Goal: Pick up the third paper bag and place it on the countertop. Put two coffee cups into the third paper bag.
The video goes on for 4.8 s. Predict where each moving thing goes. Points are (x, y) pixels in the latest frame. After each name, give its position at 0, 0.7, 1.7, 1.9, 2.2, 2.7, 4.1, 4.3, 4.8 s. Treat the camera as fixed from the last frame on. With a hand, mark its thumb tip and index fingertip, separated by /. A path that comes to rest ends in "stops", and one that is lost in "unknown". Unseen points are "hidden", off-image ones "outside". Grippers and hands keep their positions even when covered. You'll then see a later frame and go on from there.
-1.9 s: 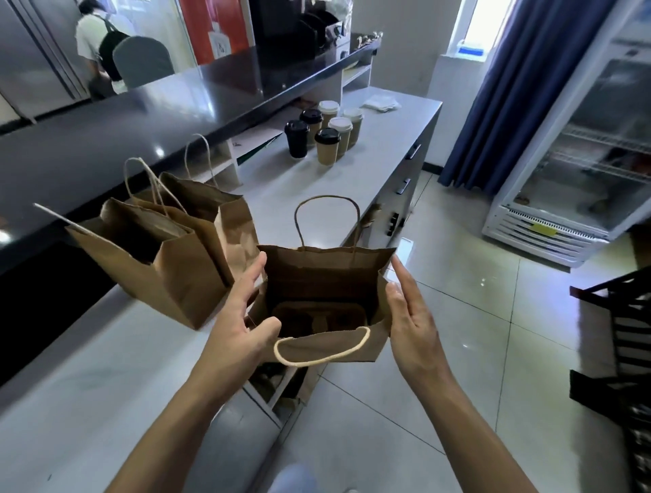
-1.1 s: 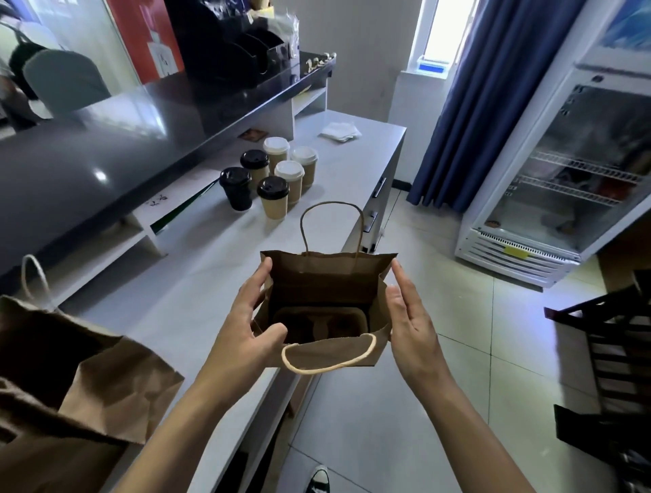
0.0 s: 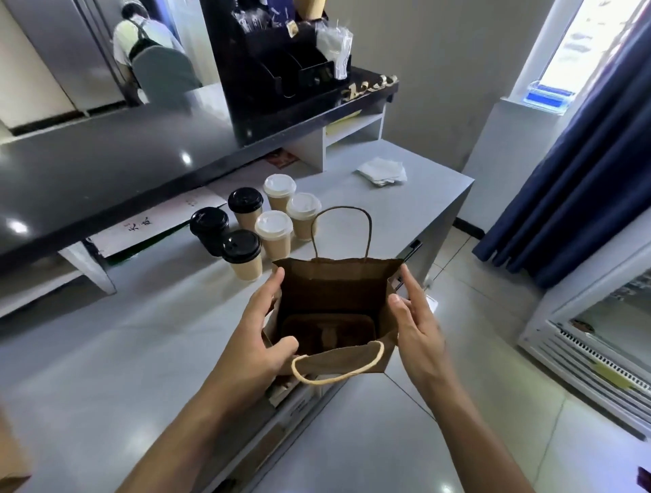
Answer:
brown paper bag with handles: (334, 317) (326, 251) (326, 227) (327, 228) (327, 228) (328, 227) (329, 221) (331, 223) (333, 229)
tan coffee cup with white lid: (304, 215) (304, 215) (304, 215) (304, 215) (304, 215) (304, 215) (319, 135) (318, 161) (325, 189)
left hand: (293, 341)/(287, 268) (299, 279)/(278, 229) (310, 260)/(272, 220) (314, 261)/(275, 220) (315, 264)/(274, 221) (319, 260)/(275, 222) (323, 248)/(268, 218) stops
right hand: (398, 293)/(403, 260) (364, 219)/(362, 198) (348, 197)/(336, 176) (348, 194)/(335, 176) (332, 182)/(322, 168) (306, 204)/(298, 188) (348, 113)/(325, 113) (350, 134)/(322, 125) (345, 188)/(316, 163)

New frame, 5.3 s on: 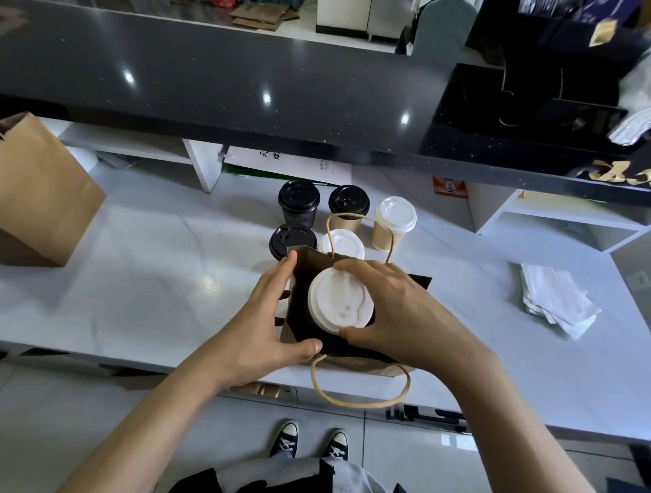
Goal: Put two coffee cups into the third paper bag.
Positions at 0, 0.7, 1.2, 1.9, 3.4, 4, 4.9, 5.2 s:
brown paper bag with handles: (354, 320) (354, 313) (357, 312) (356, 315) (370, 306) (366, 312) (365, 334) (364, 335)
tan coffee cup with white lid: (340, 301) (318, 315) (308, 320) (324, 319) stops
tan coffee cup with white lid: (393, 223) (393, 223) (393, 223) (393, 223) (391, 220) (422, 227) (368, 289) (358, 293)
left hand: (319, 346)/(294, 253) (318, 347)/(293, 252) (319, 353)/(296, 254) (321, 344)/(293, 252) (328, 334)/(301, 248) (324, 338)/(298, 252) (330, 339)/(300, 247) (330, 345)/(300, 248)
right hand: (342, 328)/(335, 262) (323, 333)/(314, 291) (322, 322)/(311, 295) (344, 309)/(339, 268) (379, 230)/(399, 195) (408, 240)/(443, 213) (400, 316)/(409, 252) (377, 310)/(387, 261)

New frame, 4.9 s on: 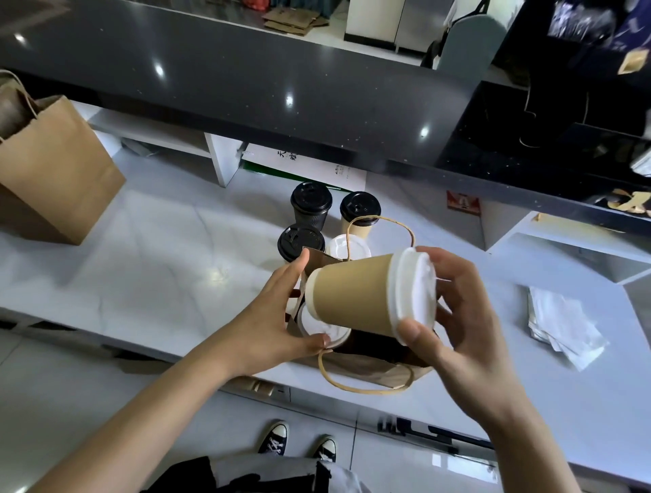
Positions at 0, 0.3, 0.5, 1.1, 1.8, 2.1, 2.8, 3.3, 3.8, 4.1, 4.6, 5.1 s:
brown paper bag with handles: (364, 341) (363, 340) (365, 332) (366, 322) (367, 319) (367, 321) (373, 323) (393, 341) (426, 353) (451, 335) (482, 310) (485, 305)
tan coffee cup with white lid: (320, 327) (320, 327) (320, 327) (320, 327) (320, 327) (320, 327) (320, 327) (353, 329) (394, 332) (441, 320) (527, 303) (551, 293)
tan coffee cup with white lid: (371, 295) (361, 298) (386, 300) (393, 320) (380, 325) (378, 333) (379, 334) (408, 354) (450, 363) (499, 343) (582, 314) (599, 305)
left hand: (329, 342)/(308, 247) (329, 347)/(308, 248) (326, 343)/(305, 250) (326, 344)/(309, 251) (324, 347)/(307, 251) (324, 349)/(306, 253) (327, 352)/(310, 252) (350, 363)/(345, 259) (389, 362)/(391, 260) (429, 351)/(422, 255) (497, 328)/(474, 246) (514, 312)/(487, 238)
right hand: (400, 324)/(416, 262) (379, 316)/(393, 269) (396, 316)/(414, 272) (385, 340)/(392, 285) (379, 345)/(371, 294) (386, 339)/(376, 305) (376, 341)/(374, 290) (461, 346)/(458, 331) (517, 371)/(515, 335) (548, 343)/(541, 313) (584, 301)/(580, 278) (587, 294)/(582, 270)

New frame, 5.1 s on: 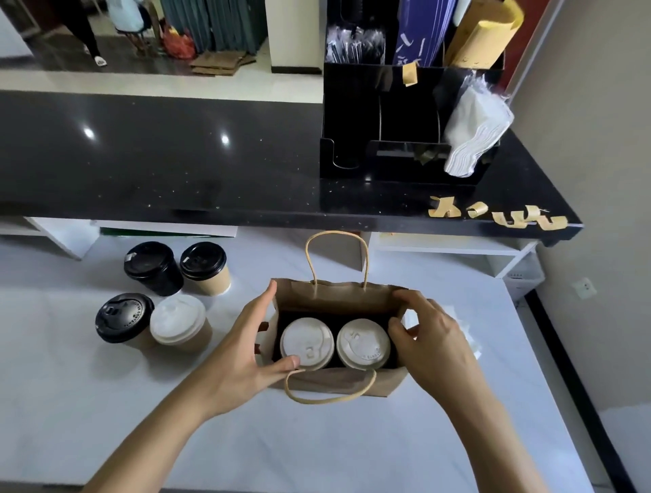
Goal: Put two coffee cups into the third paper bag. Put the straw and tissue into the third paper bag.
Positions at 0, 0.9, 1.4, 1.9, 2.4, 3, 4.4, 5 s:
brown paper bag with handles: (336, 340) (342, 319) stops
wrapped black straws: hidden hidden hidden hidden (356, 40) (368, 8) outside (353, 127)
left hand: (300, 363)/(275, 282) (326, 235)/(332, 181) (343, 91)/(353, 62) (339, 65)/(341, 56) (325, 76)/(329, 69) (325, 73)/(330, 62) (334, 50)/(343, 33) (348, 128)/(366, 119)
right hand: (394, 319)/(392, 293) (412, 206)/(411, 183) (398, 91)/(393, 85) (368, 48)/(372, 51) (359, 44)/(358, 41) outside outside (386, 39)/(386, 25)

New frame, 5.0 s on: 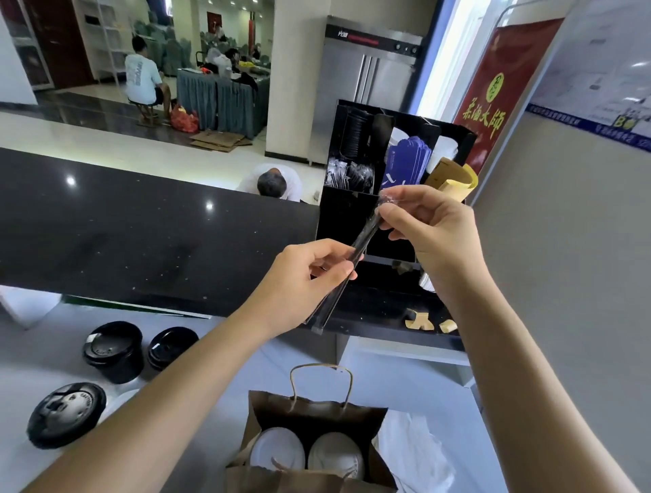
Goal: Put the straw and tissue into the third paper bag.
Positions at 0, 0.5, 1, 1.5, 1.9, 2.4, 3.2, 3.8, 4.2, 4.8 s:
wrapped black straws: (351, 264) (354, 305) (406, 361) (328, 420) (292, 417) hidden hidden hidden hidden hidden
left hand: (347, 264)/(362, 260) (343, 323)/(348, 311) (283, 417)/(287, 417) (281, 487)/(291, 407) outside/(291, 379) outside/(288, 378) (285, 482)/(289, 377) (276, 467)/(285, 391) (272, 473)/(283, 396) (270, 474)/(283, 401)
right hand: (383, 207)/(384, 197) (352, 311)/(352, 303) (407, 370)/(404, 362) (331, 424)/(331, 422) (309, 418)/(296, 409) (308, 420)/(302, 410) (334, 423)/(327, 424) (420, 446)/(415, 441) (398, 479)/(405, 455) (422, 478)/(419, 473)

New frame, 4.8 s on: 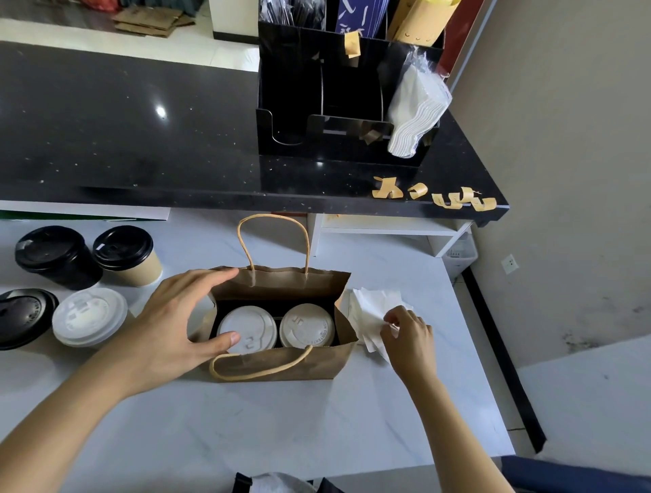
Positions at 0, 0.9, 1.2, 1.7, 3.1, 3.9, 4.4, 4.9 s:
brown paper bag with handles: (283, 327) (282, 326) (281, 326) (280, 326) (268, 329) (268, 327) (261, 334) (274, 333)
white tissue: (377, 315) (377, 311) (382, 308) (384, 308) (244, 292) (256, 315) (267, 318) (267, 318)
left hand: (235, 338)/(238, 274) (233, 337)/(237, 273) (234, 336)/(237, 272) (234, 336)/(238, 271) (242, 345)/(236, 263) (241, 344)/(235, 263) (227, 316)/(233, 269) (201, 325)/(206, 309)
right hand: (391, 329)/(388, 326) (383, 334)/(377, 326) (373, 338)/(372, 341) (414, 294)/(408, 295) (274, 314)/(268, 316) (240, 339)/(266, 325) (284, 283)/(293, 300) (350, 307)/(340, 317)

